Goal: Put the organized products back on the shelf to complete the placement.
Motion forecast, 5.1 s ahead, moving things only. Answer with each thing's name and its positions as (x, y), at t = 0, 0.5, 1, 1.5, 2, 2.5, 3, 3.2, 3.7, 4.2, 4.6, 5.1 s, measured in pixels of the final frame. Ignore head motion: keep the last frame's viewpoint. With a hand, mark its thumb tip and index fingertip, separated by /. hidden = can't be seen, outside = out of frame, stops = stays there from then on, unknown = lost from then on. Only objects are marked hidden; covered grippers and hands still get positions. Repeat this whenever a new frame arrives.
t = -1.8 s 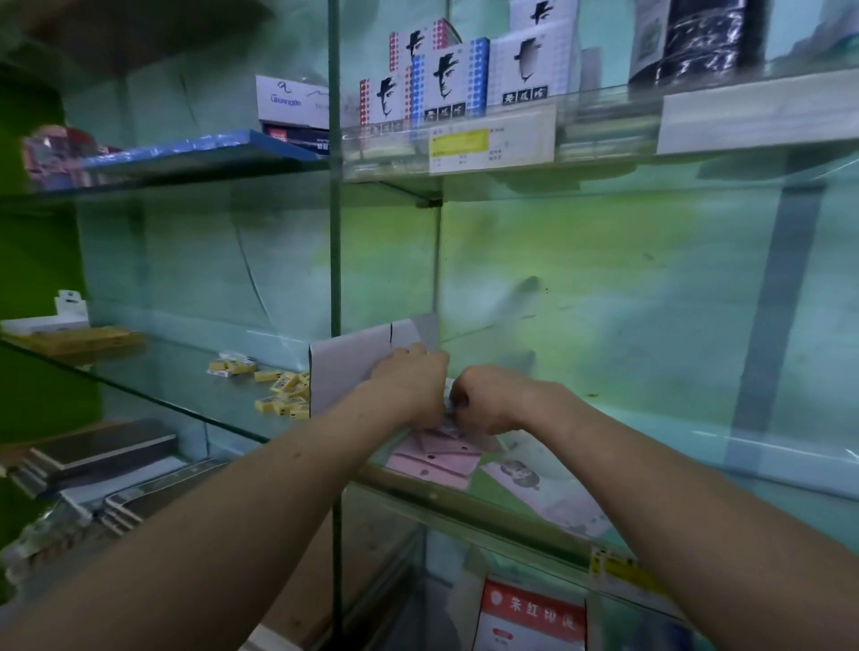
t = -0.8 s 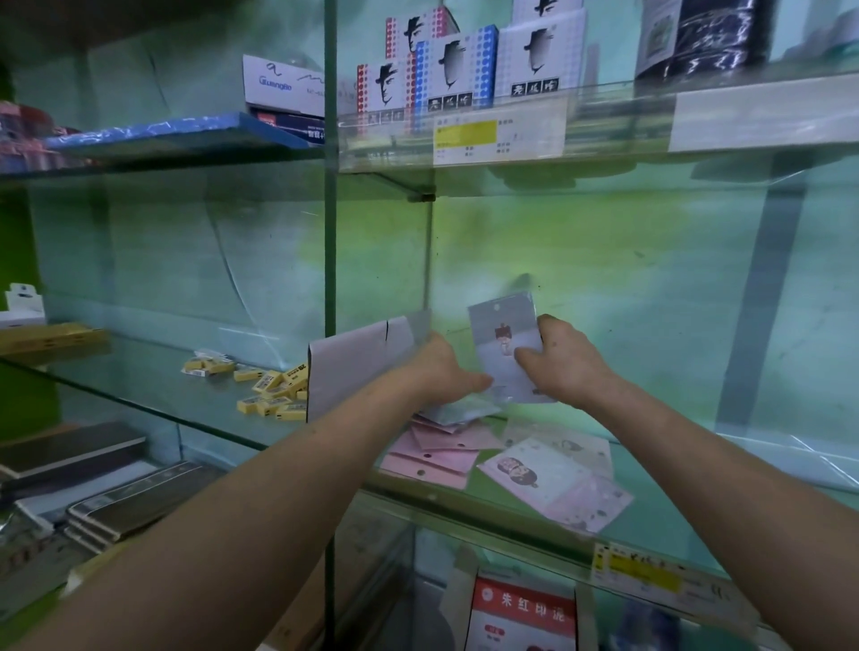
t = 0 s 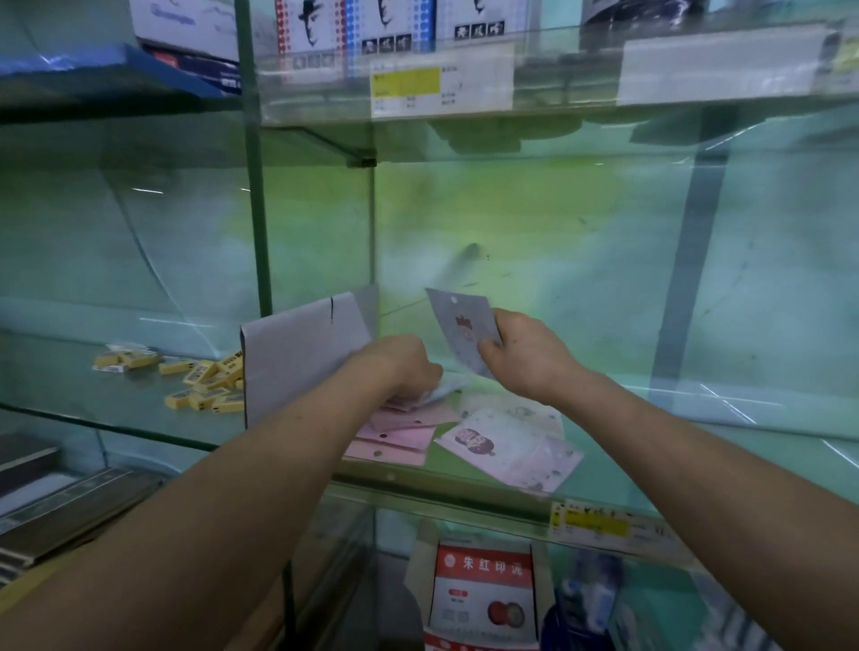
light blue cartoon pocket mirror packet: (467, 330) (497, 342) (653, 355) outside hidden hidden hidden hidden hidden hidden hidden hidden
light blue cartoon pocket mirror packet: (432, 392) (493, 368) (579, 334) (854, 464) hidden hidden hidden hidden hidden hidden hidden hidden
left hand: (443, 364)/(414, 373) (451, 382)/(431, 384) (520, 343)/(519, 341) (773, 419)/(756, 422) outside unknown
right hand: (487, 333)/(483, 336) (528, 345)/(534, 356) (686, 349)/(702, 370) outside unknown

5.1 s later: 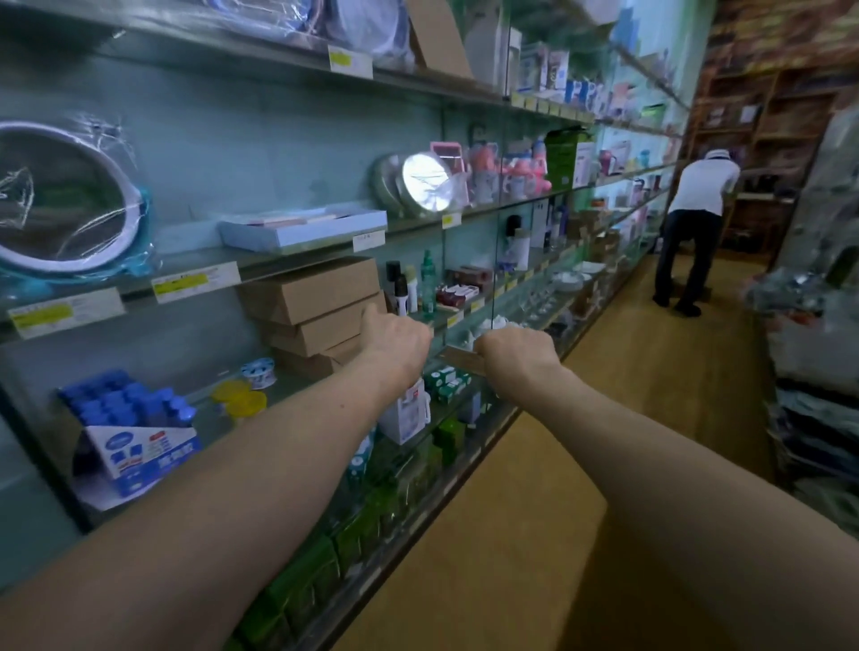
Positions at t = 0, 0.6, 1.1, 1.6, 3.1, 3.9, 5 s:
light blue cartoon pocket mirror packet: (463, 360) (481, 284) (453, 220) (409, 189) (304, 180) (289, 195) (296, 209)
light blue cartoon pocket mirror packet: hidden hidden (430, 192) (388, 162) (281, 205) (293, 214) (262, 194)
left hand: (404, 334)/(412, 351) (426, 272)/(437, 280) (413, 198)/(414, 207) (376, 158)/(372, 166) (274, 196)/(278, 192) (284, 195)/(281, 197) (278, 198)/(269, 197)
right hand: (504, 356)/(486, 354) (520, 276)/(501, 278) (483, 216)/(470, 214) (436, 190)/(427, 188) (309, 164)/(312, 177) (307, 205)/(291, 197) (323, 198)/(303, 196)

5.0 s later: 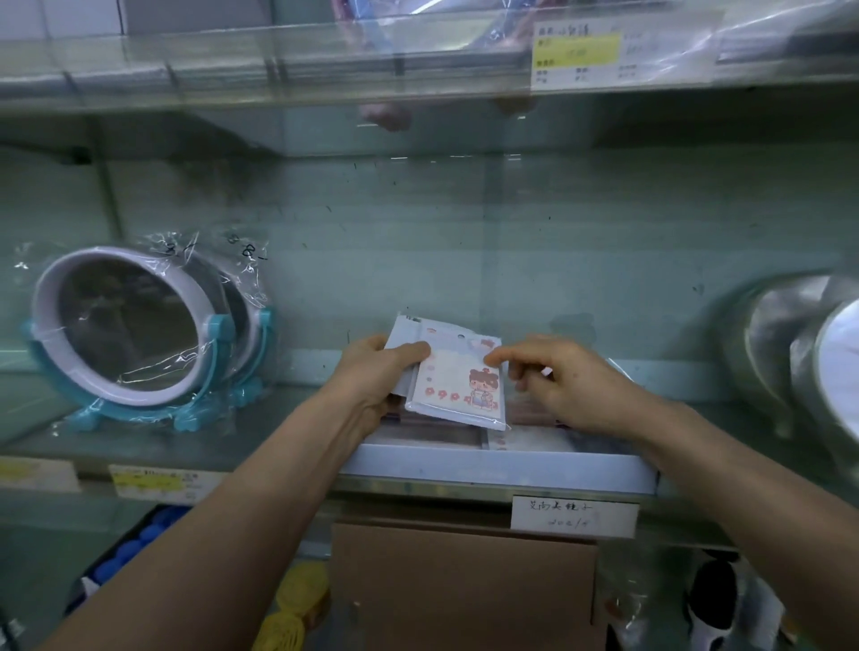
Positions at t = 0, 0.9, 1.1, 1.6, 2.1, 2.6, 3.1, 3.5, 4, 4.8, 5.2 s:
light blue cartoon pocket mirror packet: (458, 377) (519, 435) (516, 434) (540, 436) (540, 436) (540, 436) hidden hidden hidden hidden hidden
light blue cartoon pocket mirror packet: (404, 342) (438, 362) (442, 364) (448, 354) (459, 329) (479, 366) (535, 424) (527, 433) (519, 433) (514, 430) (514, 428)
left hand: (428, 352)/(419, 347) (415, 349)/(426, 331) (421, 349)/(430, 338) (428, 339)/(421, 316) (429, 338)/(431, 350) (449, 352)/(472, 335) (477, 399)/(469, 381) (491, 421)/(482, 439) (481, 425)/(490, 432) (447, 392)/(441, 391) (444, 391)/(449, 391)
right hand: (524, 367)/(484, 354) (515, 443)/(520, 447) (529, 451)/(527, 446) (491, 350)/(463, 328) (511, 317)/(496, 339) (507, 338)/(515, 313) (600, 413)/(602, 403) (544, 439)/(542, 431) (541, 423)/(517, 418) (544, 414)/(525, 427) (534, 403)/(516, 397)

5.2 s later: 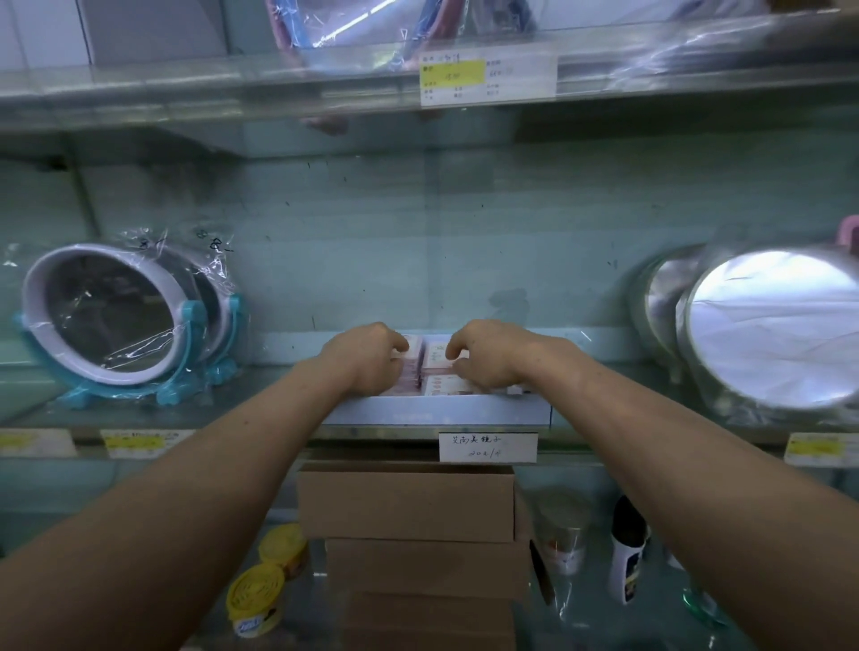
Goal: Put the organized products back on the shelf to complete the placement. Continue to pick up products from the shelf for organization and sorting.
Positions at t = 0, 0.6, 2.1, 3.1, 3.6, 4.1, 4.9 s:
left hand: (391, 358)/(399, 359) (343, 355)/(345, 335) outside outside outside outside outside
right hand: (464, 362)/(454, 360) (386, 384)/(393, 401) outside outside outside outside outside

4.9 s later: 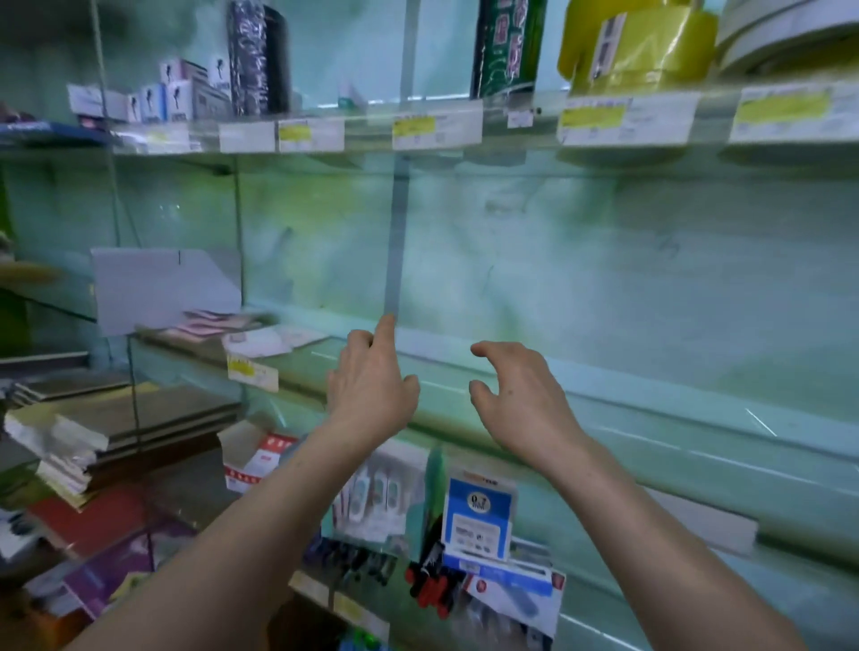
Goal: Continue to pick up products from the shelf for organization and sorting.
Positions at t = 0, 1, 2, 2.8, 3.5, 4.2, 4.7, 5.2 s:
pink cartoon pocket mirror packet: (259, 344) (259, 344) (259, 344) (250, 343) (265, 291) (282, 280) (284, 283) (325, 300)
pale pink cartoon pocket mirror packet: (293, 334) (293, 334) (293, 334) (293, 334) (293, 334) (283, 333) (292, 332) (340, 341)
left hand: (410, 368)/(385, 306) (346, 298)/(344, 256) (268, 308)/(278, 270) (242, 300)/(251, 282) (263, 292)/(248, 300) (266, 277)/(258, 289) (268, 280)/(263, 295) (304, 298)/(299, 312)
right hand: (476, 372)/(471, 332) (384, 299)/(374, 287) (274, 321)/(286, 318) (233, 351)/(259, 337) (256, 285)/(266, 274) (289, 331)/(293, 327) (297, 320)/(297, 321) (347, 332)/(347, 335)

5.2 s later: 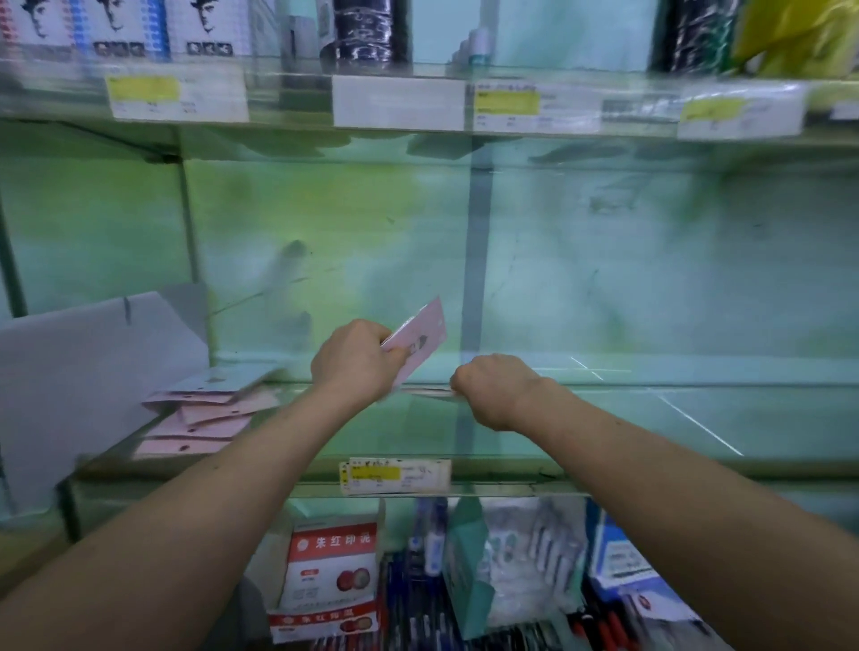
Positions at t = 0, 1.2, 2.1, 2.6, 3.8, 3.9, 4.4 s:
pink cartoon pocket mirror packet: (415, 341) outside outside outside hidden outside outside
pale pink cartoon pocket mirror packet: (429, 391) outside hidden hidden hidden hidden outside
left hand: (392, 345)/(383, 365) outside outside outside unknown
right hand: (481, 380)/(465, 383) outside unknown

